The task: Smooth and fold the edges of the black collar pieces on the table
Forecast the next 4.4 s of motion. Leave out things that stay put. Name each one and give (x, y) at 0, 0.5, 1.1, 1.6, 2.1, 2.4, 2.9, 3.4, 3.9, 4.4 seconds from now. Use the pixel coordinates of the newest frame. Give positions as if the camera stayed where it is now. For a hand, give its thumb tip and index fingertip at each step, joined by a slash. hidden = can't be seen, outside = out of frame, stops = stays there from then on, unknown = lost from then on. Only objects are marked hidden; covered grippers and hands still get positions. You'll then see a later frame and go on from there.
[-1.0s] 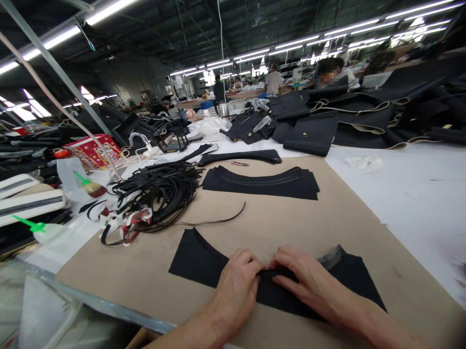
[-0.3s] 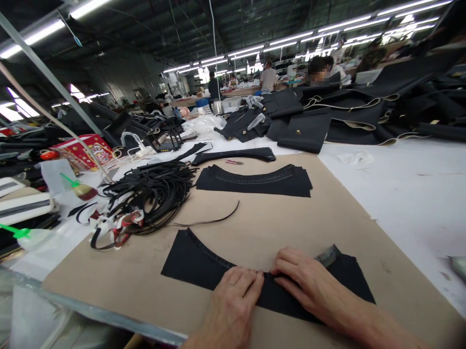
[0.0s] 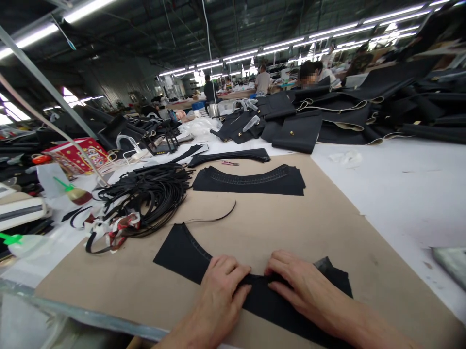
black curved collar piece: (257, 294) (266, 299) (262, 295) (256, 294) (254, 293) (255, 293) (258, 296) (257, 295) (263, 297) (265, 296)
left hand: (241, 282)/(254, 276) (251, 282)/(267, 288) (264, 286)/(276, 276) (269, 285)/(287, 284) (270, 304)/(293, 288) (283, 284)/(292, 275) (290, 286)/(311, 286) (299, 286)/(308, 275) (308, 287)/(326, 287) (304, 294)/(320, 273)
right hand: (274, 285)/(270, 285) (280, 283)/(277, 291) (295, 283)/(292, 290) (304, 286)/(303, 284) (311, 282)/(313, 291) (311, 285)/(308, 283) (323, 278)/(318, 280) (328, 279)/(317, 272) (335, 276)/(331, 280) (348, 272)/(332, 277)

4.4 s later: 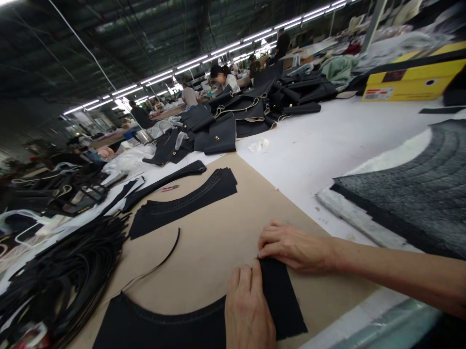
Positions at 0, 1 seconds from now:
right hand: (268, 251)/(261, 262) (281, 248)/(269, 251)

